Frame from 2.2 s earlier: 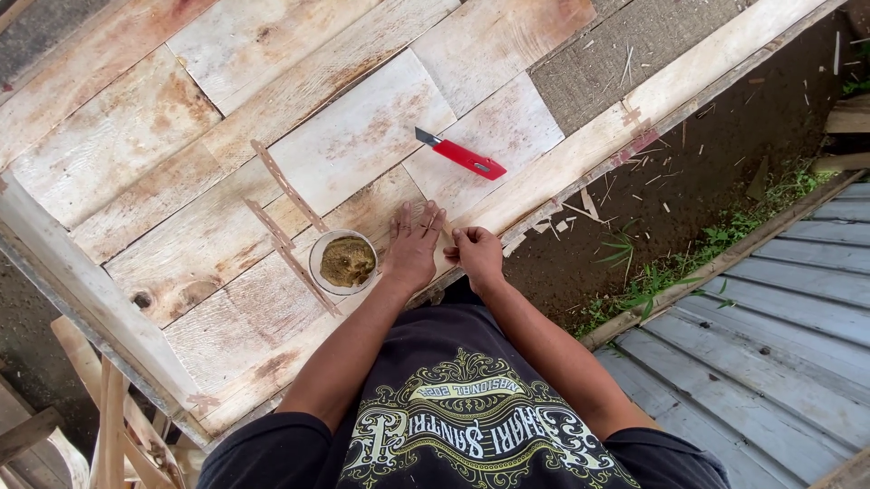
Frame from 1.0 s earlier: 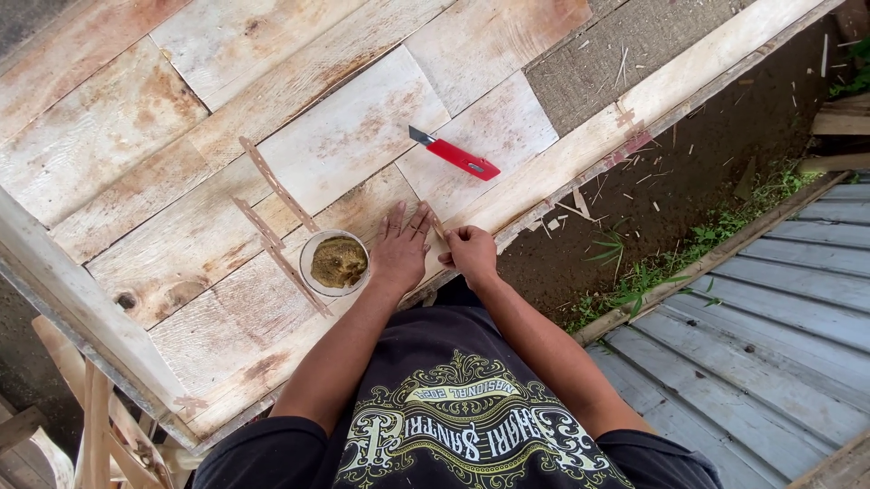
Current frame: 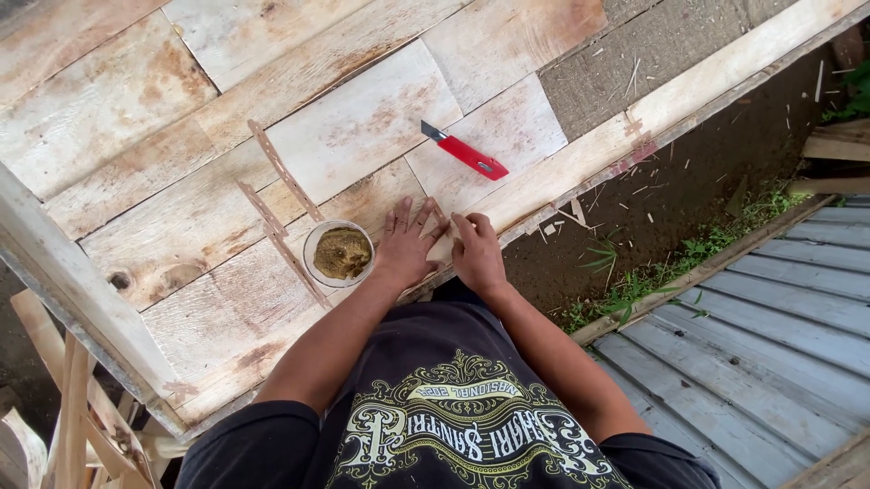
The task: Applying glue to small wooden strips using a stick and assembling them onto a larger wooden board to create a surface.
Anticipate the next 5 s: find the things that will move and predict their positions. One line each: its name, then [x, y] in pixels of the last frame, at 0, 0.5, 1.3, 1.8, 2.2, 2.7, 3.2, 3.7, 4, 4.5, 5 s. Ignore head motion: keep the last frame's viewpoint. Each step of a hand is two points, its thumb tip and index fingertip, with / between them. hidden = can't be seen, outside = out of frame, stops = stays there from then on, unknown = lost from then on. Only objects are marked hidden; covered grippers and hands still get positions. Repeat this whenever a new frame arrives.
short thin brown strip: [444, 225] hidden hidden [439, 213] [438, 214] [437, 214] [437, 212] [439, 214] [439, 215] [438, 212] [436, 208]
left hand: [442, 265]/[445, 221] [448, 282]/[450, 237] [448, 281]/[449, 240] [446, 281]/[452, 242] [444, 282]/[447, 245] [444, 281]/[452, 241] [443, 280]/[450, 245] [443, 281]/[448, 246] [443, 282]/[452, 243] [444, 287]/[449, 255] [441, 292]/[441, 270]
right hand: [460, 240]/[455, 213] [457, 247]/[430, 204] [456, 240]/[428, 199] [465, 249]/[443, 226] [452, 240]/[427, 196] [466, 247]/[448, 235] [457, 245]/[435, 214] [450, 240]/[425, 200] [466, 249]/[449, 244] [460, 250]/[440, 229] [434, 236]/[431, 221]

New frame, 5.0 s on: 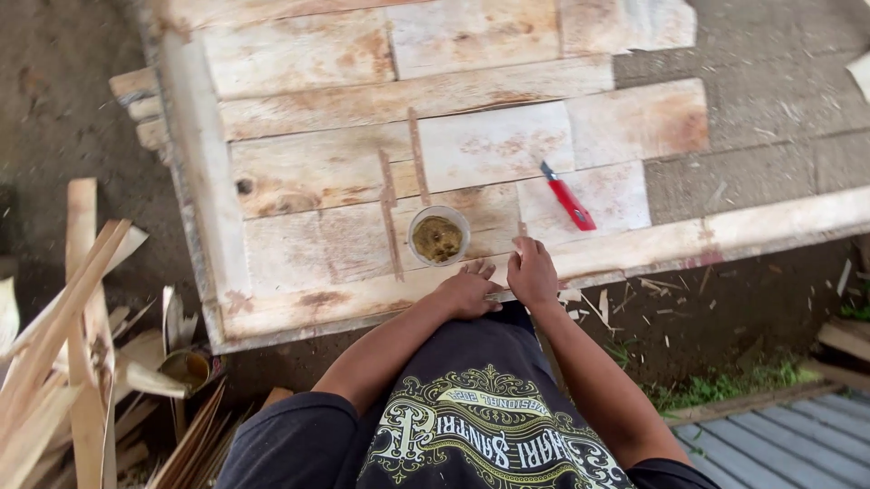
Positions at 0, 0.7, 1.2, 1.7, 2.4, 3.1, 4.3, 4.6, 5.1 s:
small plastic cup of brown glue: [438, 236] [436, 236] [431, 236] [414, 235] [414, 235] [414, 235] [414, 235] [414, 235] hidden
left hand: [500, 308]/[502, 291] [371, 272]/[326, 246] [354, 277]/[309, 251] [319, 289]/[306, 260] [271, 288]/[272, 253] [262, 272]/[254, 243] [246, 269]/[235, 189] [261, 219]/[249, 177] [243, 169]/[218, 123]
right hand: [515, 256]/[515, 242] [471, 221]/[461, 215] [459, 218]/[458, 213] [411, 237]/[429, 214] [308, 282]/[302, 254] [275, 272]/[278, 229] [252, 232]/[243, 172] [256, 173]/[245, 134] [235, 152]/[230, 110]

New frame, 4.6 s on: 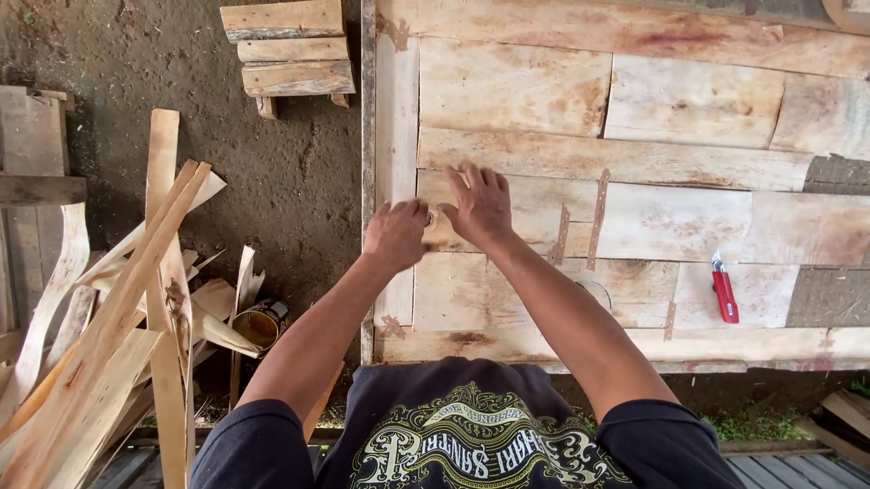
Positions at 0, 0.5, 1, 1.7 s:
left hand: [435, 254]/[427, 205] [434, 204]/[415, 148] [438, 169]/[418, 116] [437, 149]/[426, 102]
right hand: [444, 210]/[448, 171] [429, 184]/[432, 139] [435, 155]/[439, 118] [435, 118]/[447, 82]

